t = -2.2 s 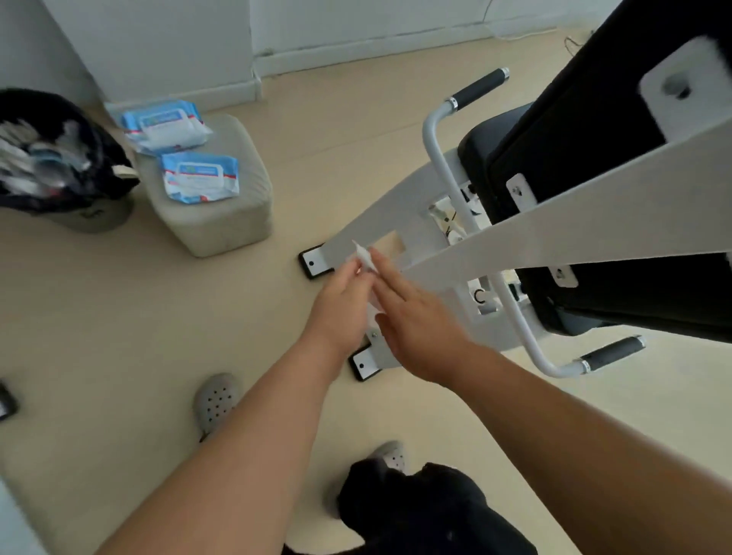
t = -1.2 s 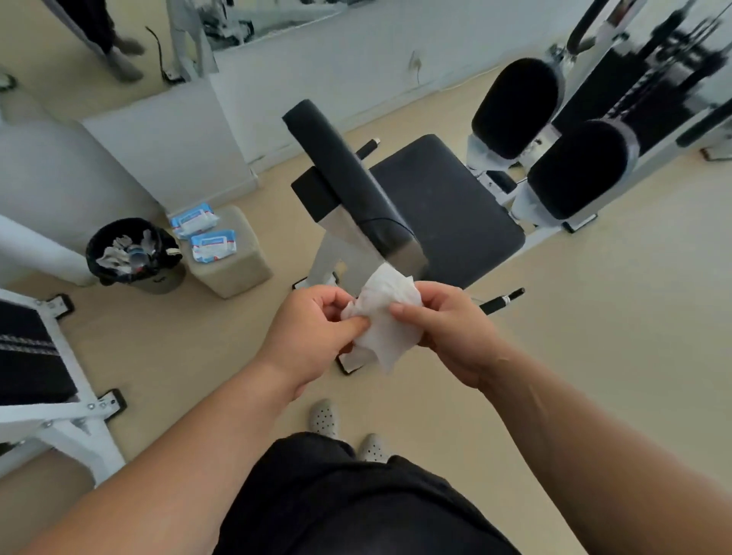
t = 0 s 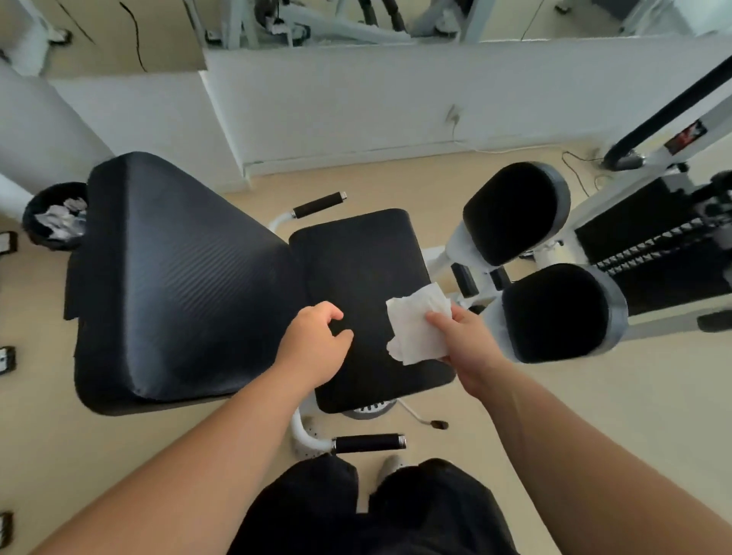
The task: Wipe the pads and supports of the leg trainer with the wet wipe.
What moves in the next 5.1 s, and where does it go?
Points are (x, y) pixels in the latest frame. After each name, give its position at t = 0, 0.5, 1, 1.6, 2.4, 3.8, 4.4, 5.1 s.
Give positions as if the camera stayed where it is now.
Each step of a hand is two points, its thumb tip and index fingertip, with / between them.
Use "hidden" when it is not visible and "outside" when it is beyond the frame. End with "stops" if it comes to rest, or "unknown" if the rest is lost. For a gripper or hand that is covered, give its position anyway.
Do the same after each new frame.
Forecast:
white wet wipe: (417, 324) (401, 248) (344, 196) (319, 214) (319, 210) (287, 210) (316, 203) (332, 202)
left hand: (347, 325)/(342, 309) (354, 259)/(341, 248) (340, 236)/(325, 235) stops
right hand: (428, 308)/(424, 306) (408, 235)/(405, 236) (345, 185)/(348, 192) (325, 210)/(305, 199) (328, 199)/(312, 194) (314, 214)/(287, 212) (337, 212)/(316, 197) (358, 209)/(337, 197)

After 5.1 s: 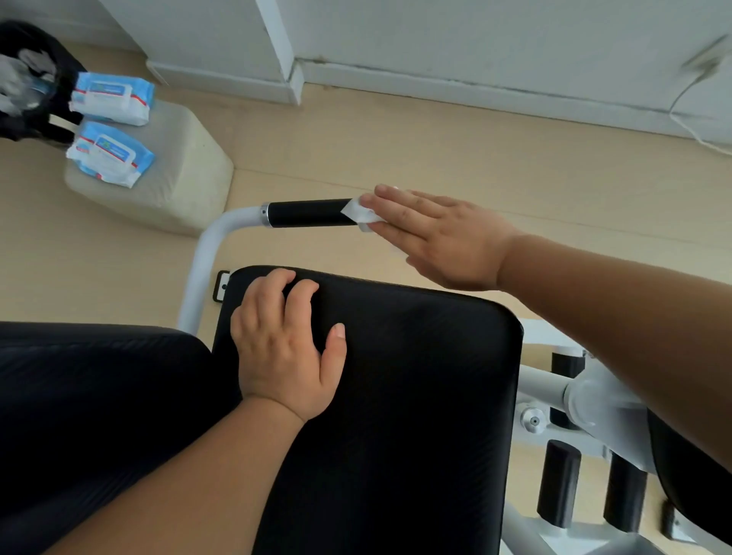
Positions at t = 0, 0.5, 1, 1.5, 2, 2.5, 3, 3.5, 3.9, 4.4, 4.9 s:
white wet wipe: (360, 212) (428, 200) (587, 490) outside outside outside outside outside outside outside outside
black oval leg pad: (694, 475) (694, 475) (694, 475) (694, 475) (694, 475) outside outside outside outside outside outside
left hand: (333, 324)/(307, 287) (335, 321)/(306, 286) (438, 539)/(417, 476) outside outside outside outside outside outside outside outside
right hand: (412, 243)/(375, 206) (475, 235)/(433, 200) outside/(585, 499) outside outside outside outside outside outside unknown

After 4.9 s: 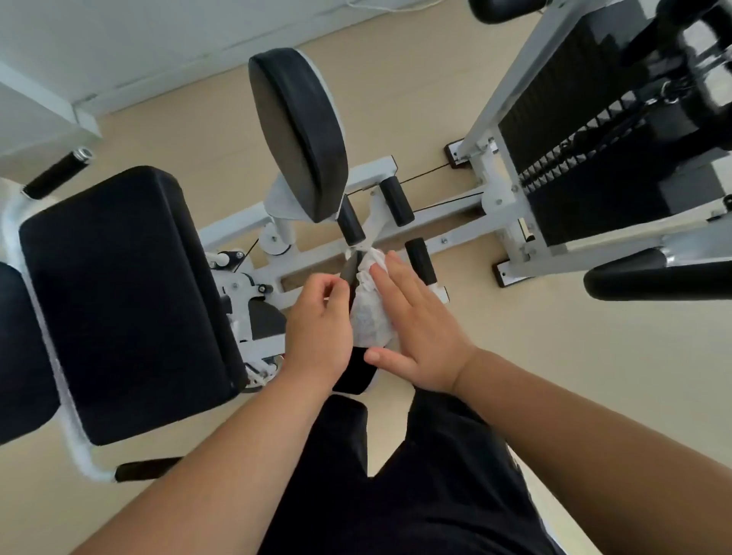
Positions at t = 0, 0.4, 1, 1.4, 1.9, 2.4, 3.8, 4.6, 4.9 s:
white wet wipe: (369, 303) (371, 281) (371, 246) (395, 268) (381, 255) (380, 260) (329, 299) (365, 296) (379, 297)
black oval leg pad: (357, 326) (380, 300) (390, 286) (404, 283) (405, 279) (406, 274) (321, 322) (344, 295) (342, 269)
left hand: (340, 280)/(352, 283) (330, 278)/(343, 298) (364, 256)/(355, 295) (382, 285)/(361, 310) (378, 294)/(360, 316) (376, 289)/(357, 314) (323, 411)/(339, 347) (308, 316)/(294, 261) (298, 290)/(279, 241)
right hand: (361, 342)/(374, 261) (373, 303)/(356, 260) (383, 241)/(363, 255) (401, 278)/(380, 268) (405, 277)/(371, 268) (399, 267)/(364, 270) (305, 366)/(339, 295) (329, 324)/(369, 295) (336, 308)/(377, 294)

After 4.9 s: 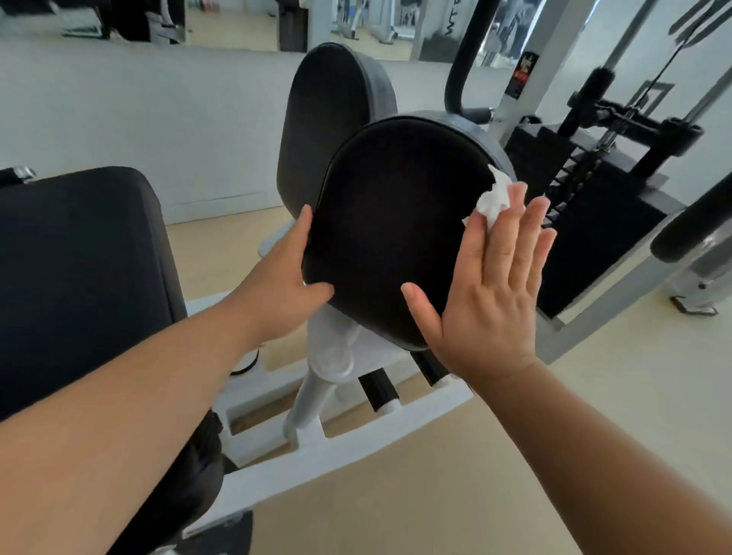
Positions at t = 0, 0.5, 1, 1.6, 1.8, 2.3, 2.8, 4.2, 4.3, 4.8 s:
white wet wipe: (493, 199) (341, 208) (366, 259) (390, 262) (380, 248) (406, 274) (414, 323) (527, 263) (480, 320) (507, 338)
black oval leg pad: (406, 229) (412, 226) (442, 254) (469, 267) (469, 267) (430, 253) (421, 235) (459, 238) (462, 244) (491, 268)
left hand: (335, 282)/(320, 199) (283, 275)/(334, 227) (299, 377)/(343, 366) (287, 371)/(328, 362) (286, 373)/(328, 363) (283, 370)/(336, 360) (277, 383)/(338, 377) (480, 239)/(505, 185) (478, 240)/(502, 190) (523, 282)/(503, 216)
right hand: (411, 270)/(484, 209) (309, 287)/(332, 204) (353, 346)/(354, 256) (350, 358)/(361, 287) (347, 335)/(370, 256) (382, 376)/(393, 275) (401, 397)/(398, 319) (495, 303)/(522, 249) (444, 357)/(478, 301) (539, 353)/(510, 304)

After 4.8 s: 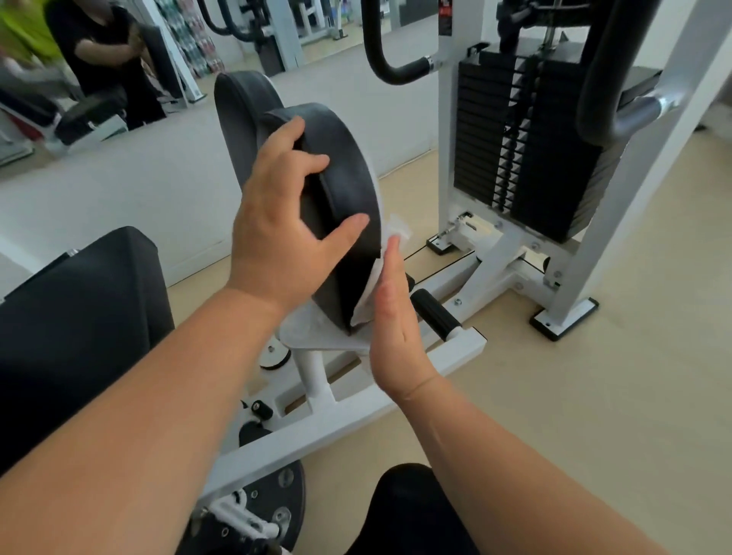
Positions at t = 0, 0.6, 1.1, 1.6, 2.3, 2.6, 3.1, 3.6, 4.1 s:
white wet wipe: (376, 270) (346, 209) (372, 174) (367, 198) (359, 232) (361, 278) (362, 285) (368, 311) (328, 384)
black oval leg pad: (326, 215) (307, 241) (308, 245) (316, 239) (323, 234) (326, 237) (328, 235) (332, 232) (330, 213)
left hand: (360, 218)/(320, 168) (323, 195)/(293, 157) (317, 201)/(292, 167) (315, 166)/(296, 165) (326, 156)/(302, 160) (326, 158)/(302, 163) (329, 156)/(304, 158) (340, 153)/(312, 157) (266, 354)/(286, 308)
right hand: (379, 274)/(395, 241) (351, 193)/(351, 179) (359, 168)/(356, 170) (365, 197)/(324, 211) (373, 246)/(333, 243) (382, 263)/(343, 268) (395, 281)/(349, 287) (396, 311)/(364, 292) (322, 393)/(343, 352)

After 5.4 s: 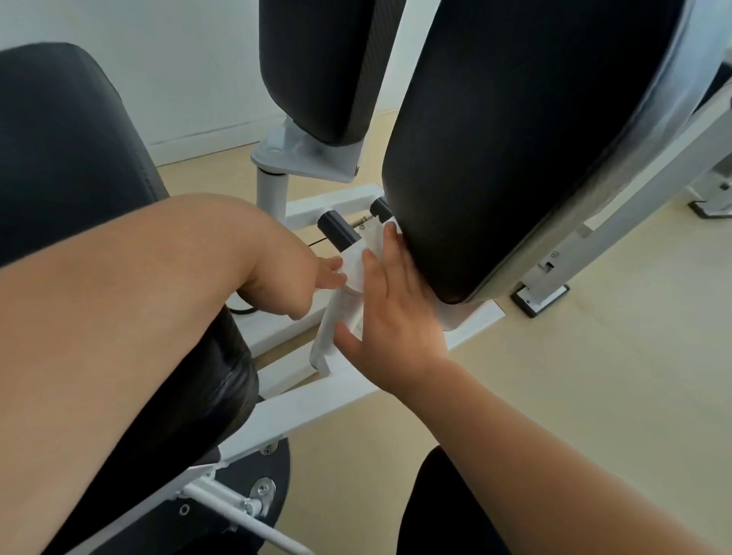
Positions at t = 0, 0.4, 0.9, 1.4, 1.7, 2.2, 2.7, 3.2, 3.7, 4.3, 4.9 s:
white wet wipe: (369, 244) (372, 239) (376, 233) (362, 227) (384, 252) (402, 256) (347, 253) (321, 325) (310, 305) (318, 284) (328, 309)
black oval leg pad: (538, 132) (523, 130) (512, 128) (536, 131) (530, 140) (501, 145) (468, 251) stops
left hand: (290, 292)/(345, 265) (292, 294)/(347, 264) (290, 299)/(353, 267) (293, 296)/(350, 256) (285, 292)/(343, 260) (280, 291)/(350, 273) (295, 273)/(298, 274) (345, 482)/(316, 435) (307, 433)/(288, 387) (282, 425)/(288, 414) (287, 426)/(287, 417)
right hand: (332, 316)/(371, 245) (322, 323)/(363, 235) (336, 325)/(354, 238) (326, 338)/(347, 235) (329, 355)/(368, 262) (356, 348)/(394, 267) (367, 321)/(343, 270) (351, 378)/(321, 341) (349, 359)/(325, 320) (350, 341)/(321, 306) (323, 376)/(330, 324)

